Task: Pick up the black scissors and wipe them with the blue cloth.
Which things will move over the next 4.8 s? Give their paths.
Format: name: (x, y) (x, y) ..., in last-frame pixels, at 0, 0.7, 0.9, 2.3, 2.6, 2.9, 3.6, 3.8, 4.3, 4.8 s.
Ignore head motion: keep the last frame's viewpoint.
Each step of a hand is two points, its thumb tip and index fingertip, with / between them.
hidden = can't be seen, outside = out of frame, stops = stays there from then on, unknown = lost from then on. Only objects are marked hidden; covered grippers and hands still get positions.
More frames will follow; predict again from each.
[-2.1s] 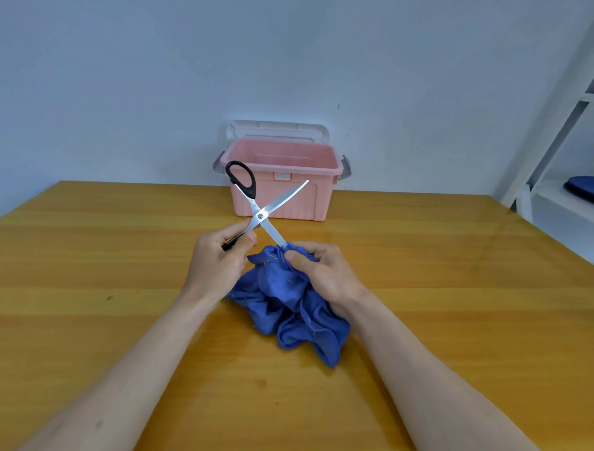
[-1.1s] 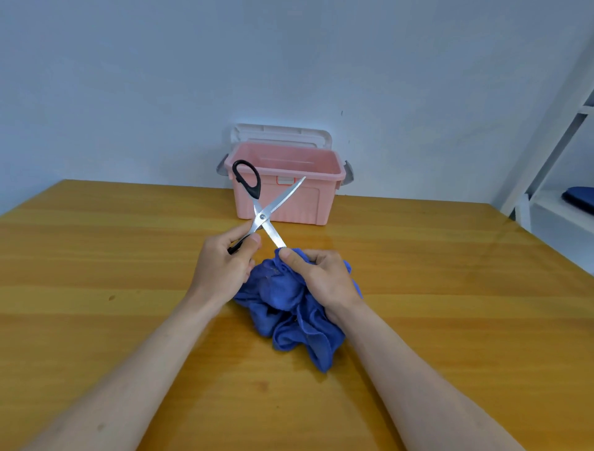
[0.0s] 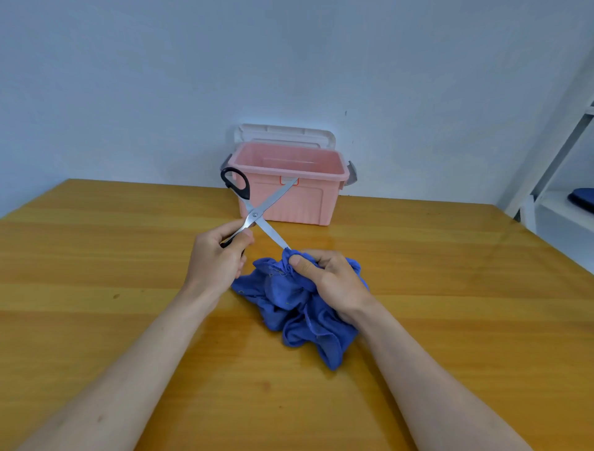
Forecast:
black-handled scissors: (254, 215) (284, 242) (281, 234) (289, 232) (281, 232) (294, 224) (281, 228) (291, 225) (256, 212) (276, 227)
blue cloth: (301, 305) (321, 286) (312, 293) (310, 301) (310, 303) (306, 302) (304, 302) (305, 302) (300, 303) (301, 304)
left hand: (249, 231)/(257, 237) (275, 252)/(294, 243) (270, 243)/(291, 232) (279, 249)/(289, 231) (267, 242)/(273, 222) (280, 250)/(291, 236) (268, 241)/(275, 223) (280, 249)/(290, 234) (244, 225)/(251, 207) (263, 237)/(269, 221)
right hand: (292, 258)/(293, 281) (328, 232)/(328, 229) (321, 238)/(310, 235) (298, 254)/(284, 252) (295, 264)/(287, 269) (293, 249)/(281, 252) (289, 255)/(282, 265) (292, 251)/(281, 254) (289, 255)/(286, 267) (284, 256)/(282, 270)

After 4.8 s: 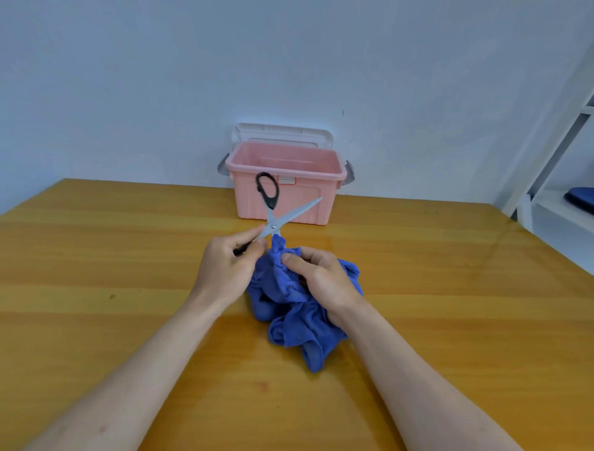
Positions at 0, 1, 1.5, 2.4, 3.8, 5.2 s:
black-handled scissors: (273, 227) (266, 220) (260, 214) (246, 207) (249, 210) (294, 242)
blue cloth: (298, 304) (303, 297) (298, 308) (292, 300) (292, 309) (314, 306)
left hand: (260, 237)/(266, 221) (255, 234)/(257, 215) (255, 228)/(260, 210) (245, 223)/(247, 212) (248, 225)/(248, 211) (286, 252)/(298, 255)
right hand: (281, 255)/(279, 270) (298, 238)/(290, 247) (272, 266)/(267, 260) (291, 239)/(277, 249) (283, 253)/(276, 269) (306, 239)/(295, 230)

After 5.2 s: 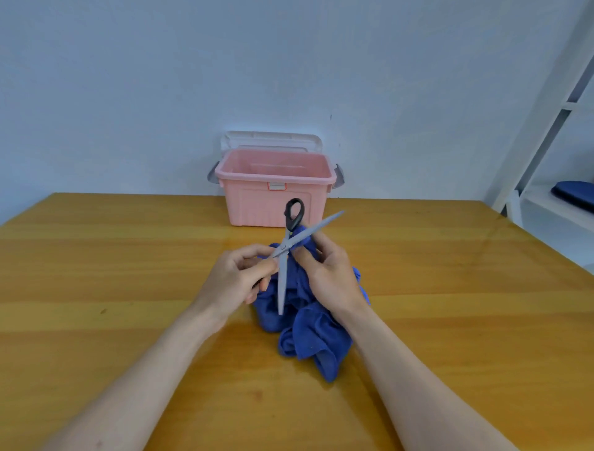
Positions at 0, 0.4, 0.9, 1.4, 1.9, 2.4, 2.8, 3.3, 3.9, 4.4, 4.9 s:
black-handled scissors: (284, 248) (287, 256) (266, 227) (248, 233) (268, 274) (281, 266) (289, 269) (274, 249) (263, 263) (265, 261) (273, 253)
blue cloth: (306, 312) (308, 313) (305, 317) (319, 291) (311, 316) (313, 300) (318, 298) (320, 286) (305, 312) (305, 311) (317, 290)
left hand: (276, 258)/(288, 261) (280, 263)/(296, 265) (268, 242)/(274, 244) (257, 244)/(270, 247) (261, 252)/(284, 270) (274, 241)/(305, 267) (266, 235)/(312, 273) (267, 268)/(279, 273) (278, 278)/(248, 204) (280, 278)/(247, 201) (270, 279)/(230, 207)
right hand: (296, 245)/(285, 236) (292, 250)/(302, 202) (279, 255)/(273, 256) (347, 220)/(363, 221) (276, 258)/(268, 244) (292, 244)/(287, 236) (307, 239)/(305, 230) (337, 218)/(337, 210) (276, 247)/(271, 241) (281, 242)/(276, 237) (333, 235)/(324, 233)

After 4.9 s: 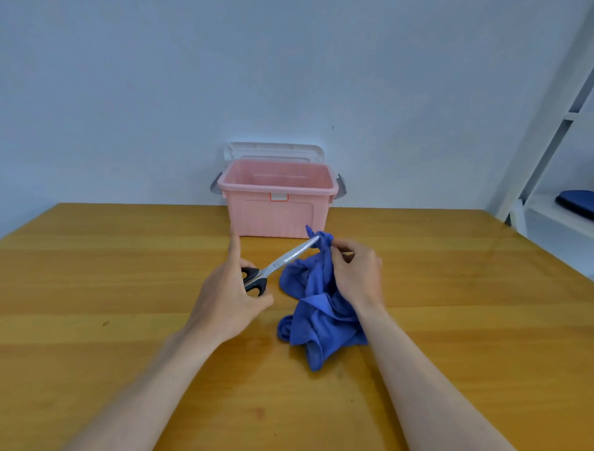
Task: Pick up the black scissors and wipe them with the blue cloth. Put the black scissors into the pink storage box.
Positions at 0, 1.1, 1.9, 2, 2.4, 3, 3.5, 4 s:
black-handled scissors: (276, 265) (299, 163) (271, 183) (269, 190) hidden hidden hidden hidden
blue cloth: (320, 302) (335, 305) (335, 305) (335, 305) (335, 305) (335, 305) (335, 305) (365, 277)
left hand: (272, 291)/(233, 219) (258, 199)/(259, 172) (221, 220)/(230, 206) (222, 222)/(232, 208) (228, 228)/(238, 214) (231, 224)/(240, 209) (233, 232)/(247, 215) (243, 264)/(259, 252)
right hand: (336, 247)/(327, 244) (296, 158)/(288, 154) (278, 186)/(278, 190) (279, 193)/(277, 197) (281, 195)/(281, 202) (268, 157)/(281, 168) (305, 210)/(299, 191) (359, 270)/(357, 261)

